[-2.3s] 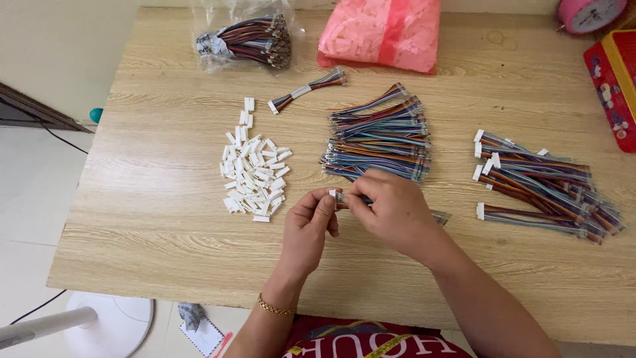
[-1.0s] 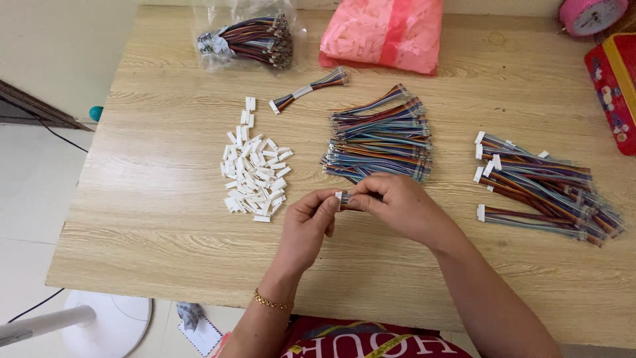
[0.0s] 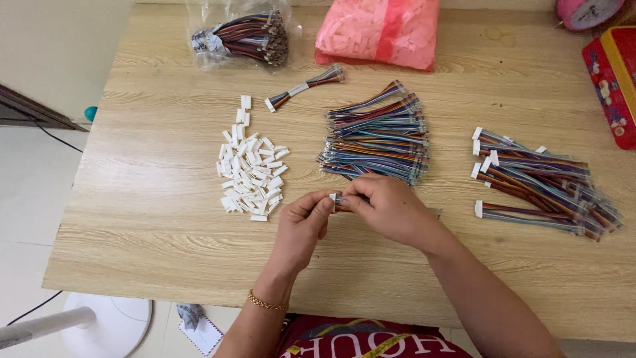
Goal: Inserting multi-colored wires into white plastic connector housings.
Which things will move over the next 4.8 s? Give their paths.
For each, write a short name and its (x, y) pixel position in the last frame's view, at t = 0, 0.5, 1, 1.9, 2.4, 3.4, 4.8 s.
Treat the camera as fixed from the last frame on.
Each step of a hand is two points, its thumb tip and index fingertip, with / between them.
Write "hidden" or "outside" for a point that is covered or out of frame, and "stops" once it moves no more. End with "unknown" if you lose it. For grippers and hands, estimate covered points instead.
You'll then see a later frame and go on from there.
multi-colored wire harness with white connector: (348, 205) (357, 209) (490, 139) (532, 152) stops
multi-colored wire harness: hidden hidden hidden (379, 72) (313, 158) (314, 151) (355, 168)
left hand: (330, 201)/(339, 197) (339, 207)/(348, 203) (324, 197)/(327, 186) (340, 204)/(344, 192) (352, 168)/(359, 168) (344, 166)/(353, 170) (306, 165)/(315, 171)
right hand: (343, 202)/(348, 200) (351, 208)/(356, 206) (486, 135)/(490, 136) (420, 85)/(417, 71) (366, 169)/(359, 153) (360, 172)/(362, 150) (390, 176)/(397, 154)

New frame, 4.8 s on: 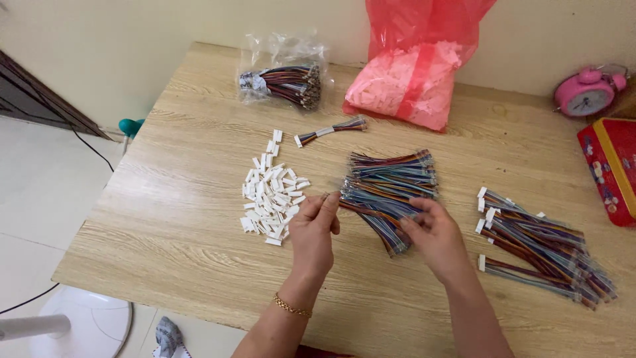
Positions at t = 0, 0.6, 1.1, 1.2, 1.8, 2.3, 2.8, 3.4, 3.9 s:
multi-colored wire harness: (376, 207) (359, 211) (362, 212) (363, 213) (357, 222) (353, 222) (349, 245) (347, 244) (353, 242)
left hand: (335, 196)/(341, 204) (350, 208)/(352, 215) (352, 213)/(357, 207) (352, 213)/(358, 207) (342, 214)/(351, 214) (340, 217)/(350, 219) (335, 240)/(338, 240) (314, 241)/(309, 231) (281, 246)/(280, 240)
right hand: (405, 219)/(413, 201) (361, 213)/(358, 201) (360, 221)/(353, 219) (360, 221)/(354, 221) (358, 226)/(355, 229) (354, 227)/(348, 226) (352, 250)/(350, 249) (344, 249)/(345, 247) (351, 245)/(350, 247)

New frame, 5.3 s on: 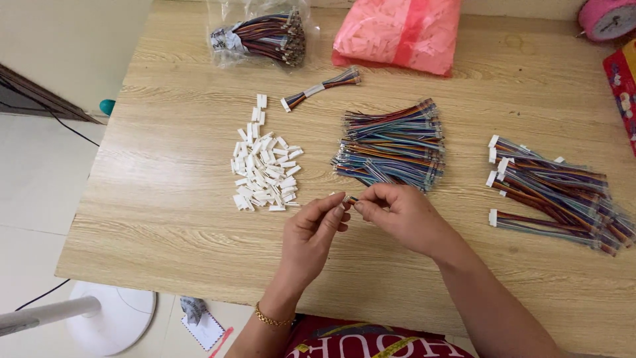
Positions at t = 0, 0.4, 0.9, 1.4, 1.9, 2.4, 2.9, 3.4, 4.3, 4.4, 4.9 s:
white plastic connector housing: (344, 200) (330, 192) (334, 200) stops
left hand: (339, 211)/(345, 195) (328, 205)/(336, 197) (330, 206)/(334, 190) stops
right hand: (360, 206)/(358, 209) (358, 210)/(356, 212) (354, 214)/(356, 216) stops

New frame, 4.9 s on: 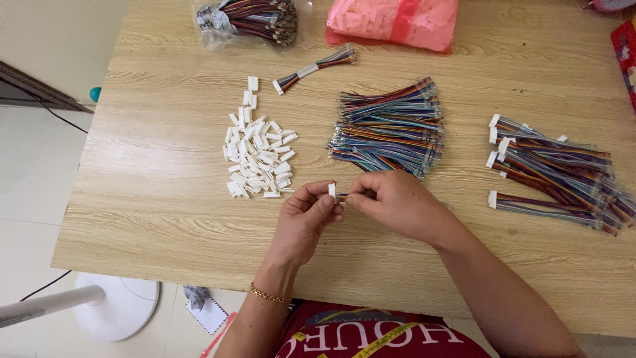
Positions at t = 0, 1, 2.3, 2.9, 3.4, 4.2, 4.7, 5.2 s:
multi-colored wire harness: (350, 197) (346, 198) (353, 197) (353, 197) (352, 195) (350, 191) (348, 193) (351, 176)
white plastic connector housing: (332, 190) (330, 190) (340, 191) (341, 190) (337, 188) (334, 185) (335, 188) (293, 175)
left hand: (328, 197)/(332, 187) (326, 197)/(328, 187) (338, 200)/(341, 196) (337, 198)/(342, 195) (335, 195)/(340, 193) (329, 191)/(336, 186) (330, 195)/(335, 190) (289, 181)/(294, 176)
right hand: (351, 201)/(351, 199) (346, 202)/(351, 200) (353, 199)/(358, 197) (352, 203)/(358, 200) (348, 198)/(354, 199) (347, 195)/(351, 195) (344, 199)/(344, 196) (388, 174)/(384, 163)

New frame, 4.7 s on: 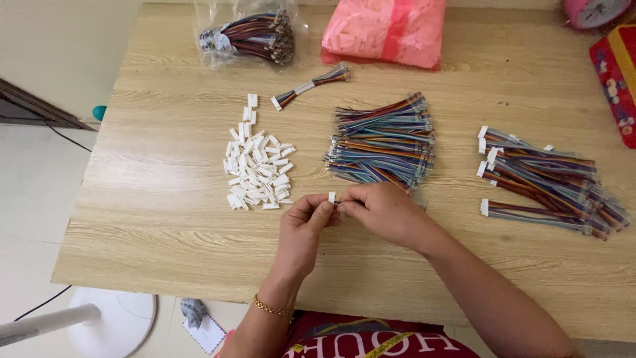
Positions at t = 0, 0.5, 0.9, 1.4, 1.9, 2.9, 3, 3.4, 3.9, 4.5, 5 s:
multi-colored wire harness: (345, 202) (347, 185) (342, 180) (335, 171) (325, 170) (356, 199) (356, 196) (358, 200) (359, 207) (361, 216) (362, 224)
white plastic connector housing: (332, 197) (291, 184) (287, 188) hidden hidden hidden hidden hidden hidden hidden hidden
left hand: (328, 204)/(332, 200) (287, 190)/(292, 186) (288, 190)/(291, 180) (361, 185)/(361, 181) (351, 178)/(355, 186) (345, 177)/(352, 178) (346, 178)/(353, 180) (343, 181)/(348, 177) (342, 180)/(349, 184) (344, 183)/(348, 184) (339, 181)/(345, 193)
right hand: (341, 207)/(341, 205) (384, 183)/(379, 172) (374, 181)/(373, 187) (366, 181)/(364, 188) (364, 186)/(367, 194) (358, 185)/(356, 177) (357, 185)/(354, 183) (358, 187)/(360, 192) (355, 189)/(352, 191) (355, 187)/(354, 192) (354, 192)/(355, 196)

